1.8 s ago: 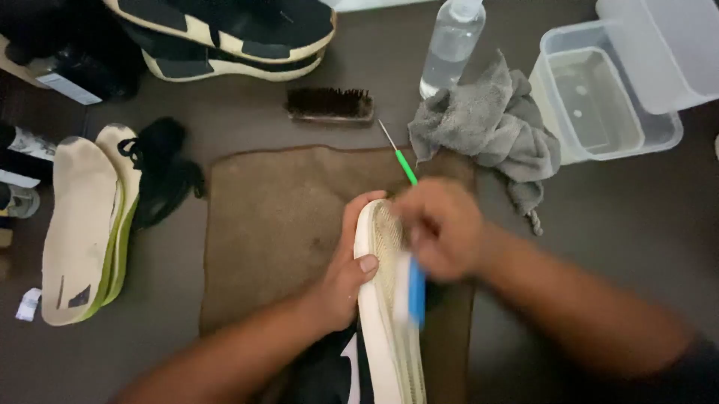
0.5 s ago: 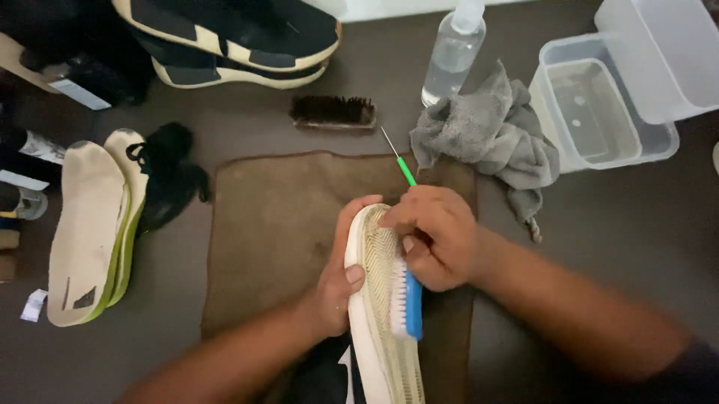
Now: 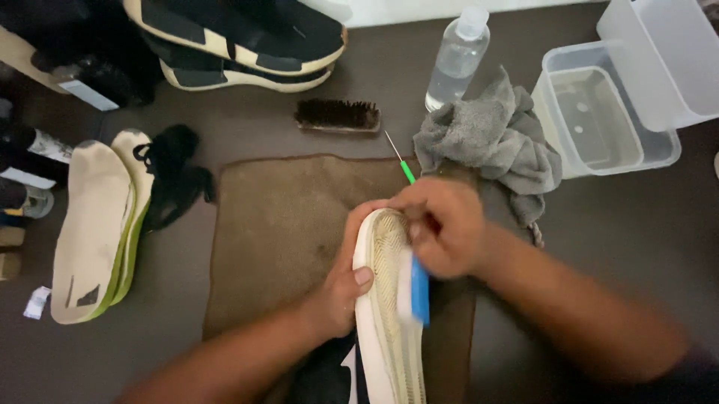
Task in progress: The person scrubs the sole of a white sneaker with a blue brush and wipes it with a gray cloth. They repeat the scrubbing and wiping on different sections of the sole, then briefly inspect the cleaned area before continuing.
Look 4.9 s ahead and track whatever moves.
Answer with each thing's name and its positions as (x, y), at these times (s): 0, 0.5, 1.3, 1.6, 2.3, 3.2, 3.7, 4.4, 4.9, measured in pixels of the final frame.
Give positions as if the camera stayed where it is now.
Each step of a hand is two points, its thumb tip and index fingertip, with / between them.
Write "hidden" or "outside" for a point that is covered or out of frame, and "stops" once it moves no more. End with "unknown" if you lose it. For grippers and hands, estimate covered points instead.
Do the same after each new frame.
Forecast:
blue and red scrub brush: (419, 277) (422, 242) (421, 241) (417, 255) (424, 224) (415, 267) (424, 240) stops
left hand: (371, 272)/(390, 204) (365, 273)/(386, 205) (366, 274)/(386, 205) (368, 272)/(386, 205) (368, 272)/(386, 205) (361, 272)/(379, 203) (358, 274)/(376, 202) (360, 269)/(374, 199) (365, 272)/(380, 201)
right hand: (417, 222)/(394, 208) (429, 199)/(408, 187) (430, 201)/(408, 185) (420, 202)/(399, 193) (432, 183)/(417, 166) (420, 209)/(402, 211) (434, 195)/(419, 192) (426, 197)/(414, 188) (419, 199)/(411, 192)

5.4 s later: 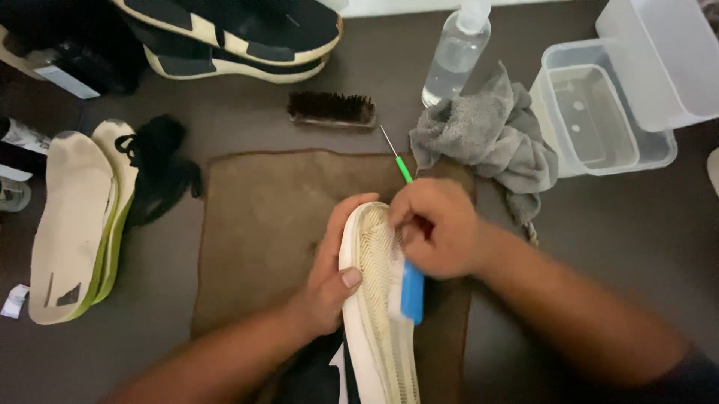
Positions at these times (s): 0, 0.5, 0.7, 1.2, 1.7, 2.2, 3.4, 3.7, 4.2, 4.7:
blue and red scrub brush: (412, 281) (414, 282) (422, 243) (425, 235) (423, 243) (424, 257) (415, 295) (420, 290) (418, 300) (417, 294)
right hand: (413, 227)/(396, 226) (412, 228)/(405, 229) (426, 200)/(420, 193) (429, 198)/(425, 189) (429, 201)/(420, 194) (431, 209)/(418, 203) (417, 240)/(403, 242) (422, 236)/(407, 241) (417, 248)/(402, 245) (421, 242)/(406, 244)

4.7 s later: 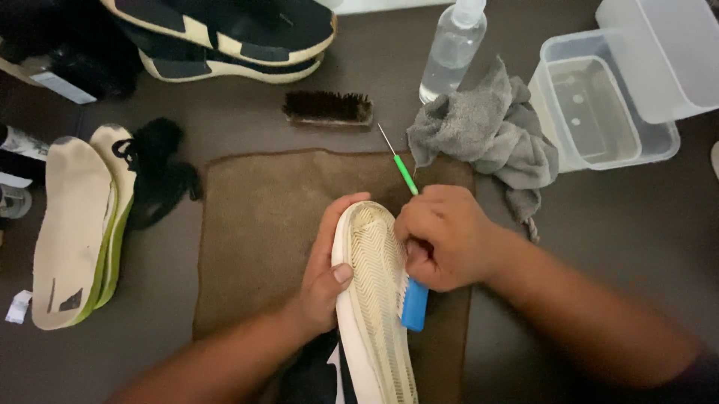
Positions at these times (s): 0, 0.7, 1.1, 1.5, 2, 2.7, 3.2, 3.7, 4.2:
black sneaker with white sole: (372, 314) (363, 328) (346, 352) (340, 361) (349, 367) (364, 357) (338, 350) (360, 351) (370, 348)
blue and red scrub brush: (415, 294) (445, 188) (404, 160) (378, 192) (394, 203) stops
gray cloth: (489, 129) (489, 129) (489, 129) (489, 129) (457, 134) (344, 271) (375, 383) outside (383, 234)
left hand: (350, 270)/(366, 198) (348, 262)/(384, 193) (324, 262)/(379, 202) (315, 263)/(375, 210) (330, 280)/(384, 217) (360, 244)/(380, 231) (346, 231)/(366, 201) (337, 226)/(402, 237) (371, 220)/(386, 208)
right hand: (419, 241)/(403, 243) (455, 153)/(448, 153) (417, 180)/(423, 161) (401, 230)/(403, 216) (472, 156)/(471, 97) (355, 289)/(326, 252) outside/(366, 402) outside/(548, 372) (384, 252)/(390, 210)

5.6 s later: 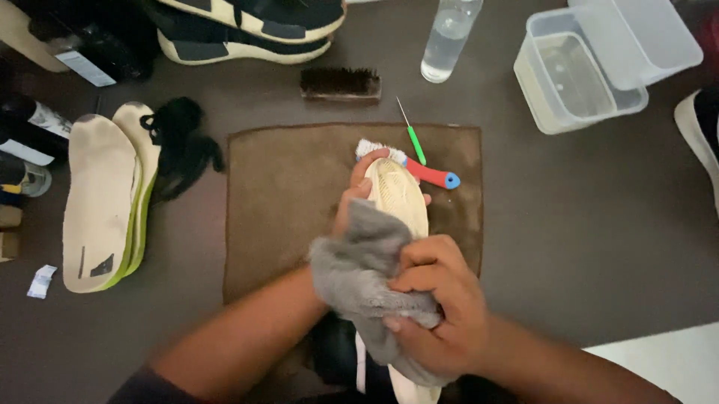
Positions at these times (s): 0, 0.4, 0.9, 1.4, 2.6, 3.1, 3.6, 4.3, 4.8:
black sneaker with white sole: (393, 213) (382, 309) (390, 286) (401, 285) (406, 299) (396, 292) stops
gray cloth: (371, 281) (363, 187) (447, 164) (494, 202) (402, 190) (487, 313) (669, 182) (392, 203) (539, 168)
left hand: (366, 183)/(384, 153) (388, 190)/(396, 157) (362, 174)/(376, 143) (364, 176)/(375, 147) (365, 198)/(378, 179) (378, 201)/(393, 167) (366, 190)/(383, 174) (371, 170)/(390, 155) (371, 175)/(403, 164)
right hand: (393, 320)/(393, 288) (378, 204)/(399, 186) (489, 128)/(491, 114) (481, 141)/(478, 159) (426, 246)/(403, 218) (480, 401)/(466, 384) outside (380, 198)/(393, 187) (615, 121)/(597, 109)

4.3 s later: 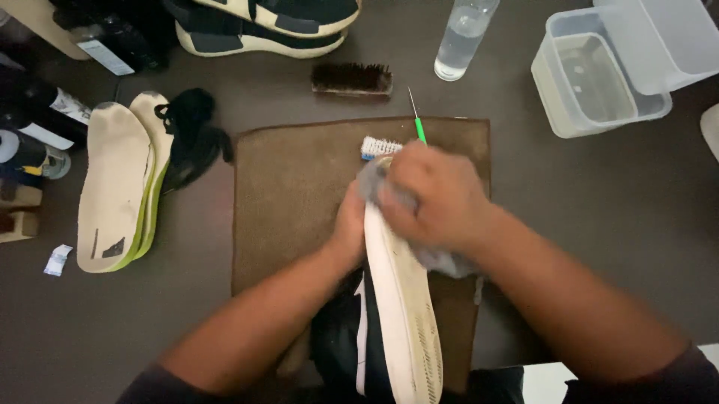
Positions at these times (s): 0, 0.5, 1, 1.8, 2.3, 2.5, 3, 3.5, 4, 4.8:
black sneaker with white sole: (393, 294) (394, 291) (391, 281) (366, 255) (224, 134) (239, 149) (329, 168) (386, 147) (391, 143) (383, 155)
gray cloth: (393, 202) (546, 173) (653, 54) (503, 123) stops
left hand: (376, 168)/(396, 154) (375, 173)/(408, 163) (370, 171)/(407, 162) (329, 149)/(389, 141) (48, 79)/outside (79, 75)/outside (218, 102)/outside (306, 124)/(333, 141) (299, 112)/(346, 94) (292, 133)/(349, 104)
right hand: (382, 197)/(396, 186) (623, 127)/(607, 113) (695, 11)/outside (456, 224)/(461, 195) (423, 325)/(398, 257) (448, 318)/(404, 242) (416, 319)/(424, 195) (423, 259)/(459, 185) (426, 253)/(458, 175) (427, 253)/(453, 176)

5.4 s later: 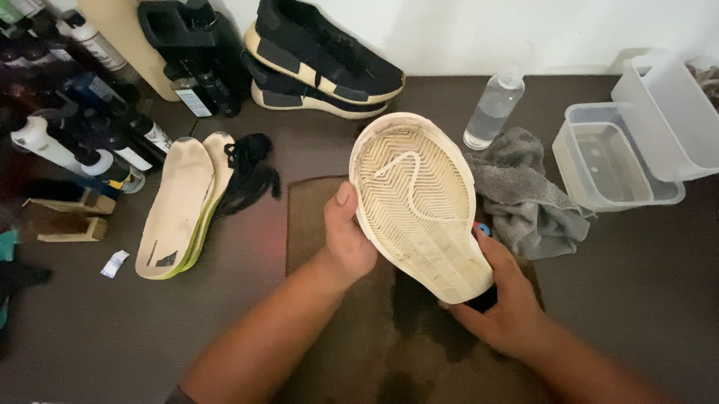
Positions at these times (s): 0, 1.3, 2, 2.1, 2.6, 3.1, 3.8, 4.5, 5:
left hand: (349, 186)/(400, 167) (353, 194)/(388, 200) (353, 198)/(374, 215) (348, 194)/(382, 193) (351, 198)/(368, 218) (350, 197)/(359, 219) (350, 199)/(353, 222) (367, 204)/(357, 224) (346, 201)/(357, 221)

